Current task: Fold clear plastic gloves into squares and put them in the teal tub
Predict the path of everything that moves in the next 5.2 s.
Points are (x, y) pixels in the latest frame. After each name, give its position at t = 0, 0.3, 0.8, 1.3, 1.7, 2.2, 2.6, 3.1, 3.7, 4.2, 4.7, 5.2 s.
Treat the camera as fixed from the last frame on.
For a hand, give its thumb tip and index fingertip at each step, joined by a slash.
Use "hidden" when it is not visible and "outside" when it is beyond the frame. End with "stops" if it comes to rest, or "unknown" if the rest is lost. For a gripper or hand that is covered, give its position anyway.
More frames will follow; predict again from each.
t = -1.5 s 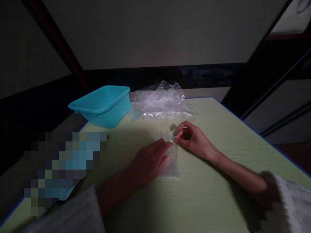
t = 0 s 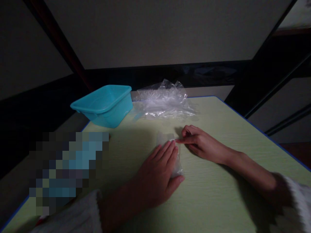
folded clear plastic glove: (171, 157) (171, 157) (171, 156) (170, 156) (170, 154) (169, 160) (171, 157) (171, 154) (169, 152) (169, 147) (171, 145) (172, 146)
left hand: (183, 178)/(179, 150) (185, 181)/(182, 152) (188, 188)/(188, 158) (188, 190)/(187, 168) (188, 190)/(188, 158) (165, 153)/(166, 160) (166, 183)/(166, 173) (164, 169)/(162, 170) (162, 171)/(165, 170) (157, 154)/(160, 158) (161, 146)/(159, 151) (159, 145)/(159, 135)
right hand: (185, 142)/(174, 144) (186, 142)/(174, 146) (185, 142)/(173, 144) (169, 169)/(154, 147) (166, 148)/(157, 133) (183, 176)/(183, 176) (181, 177)/(188, 183) (184, 173)/(184, 177) (177, 168)/(174, 166) (177, 149)/(182, 158) (176, 141)/(181, 145) (179, 141)/(182, 133)

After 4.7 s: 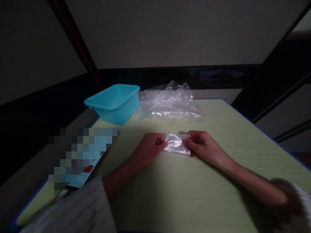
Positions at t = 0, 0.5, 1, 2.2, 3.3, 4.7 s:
left hand: (167, 144)/(165, 149) (164, 143)/(165, 134) (167, 148)/(166, 133) (173, 158)/(177, 142) (173, 158)/(178, 140) (172, 159)/(177, 146)
right hand: (182, 141)/(187, 144) (185, 140)/(189, 133) (186, 140)/(190, 134) (191, 139)/(189, 135) (189, 188)/(180, 146) (186, 155)/(182, 154)

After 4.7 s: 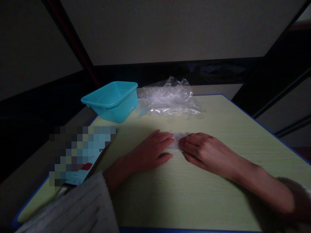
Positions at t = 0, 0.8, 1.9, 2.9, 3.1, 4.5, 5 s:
folded clear plastic glove: (177, 142) (178, 140) (180, 141) (175, 133) (171, 128) (154, 120) (168, 94)
teal plastic tub: (113, 101) (113, 101) (113, 101) (113, 101) (113, 101) (117, 96) (138, 88)
left hand: (171, 156)/(176, 143) (169, 146)/(176, 141) (172, 142)/(175, 143) (169, 137)/(166, 137) (157, 124)/(154, 127) (114, 112)/(117, 110) (124, 112)/(130, 114)
right hand: (184, 152)/(181, 151) (189, 141)/(185, 144) (181, 145)/(176, 132) (176, 139)/(172, 126) (171, 132)/(167, 120) (155, 120)/(151, 113) (170, 97)/(166, 84)

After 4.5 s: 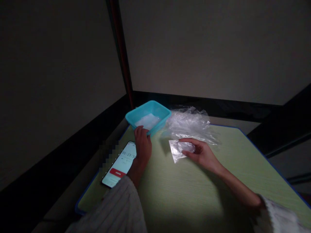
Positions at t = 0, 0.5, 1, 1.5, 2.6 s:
folded clear plastic glove: (181, 150) (200, 139) (209, 138) (206, 137) (200, 143)
teal plastic tub: (148, 118) (169, 120) (196, 141) (203, 149) (208, 154)
left hand: (147, 133)/(150, 133) (161, 140)/(166, 144) (183, 163)/(187, 167) (188, 171)/(193, 176) (191, 176)/(197, 179)
right hand: (182, 151)/(178, 142) (201, 142)/(198, 130) (213, 138)/(208, 130) (213, 138)/(208, 135) (204, 146)/(201, 143)

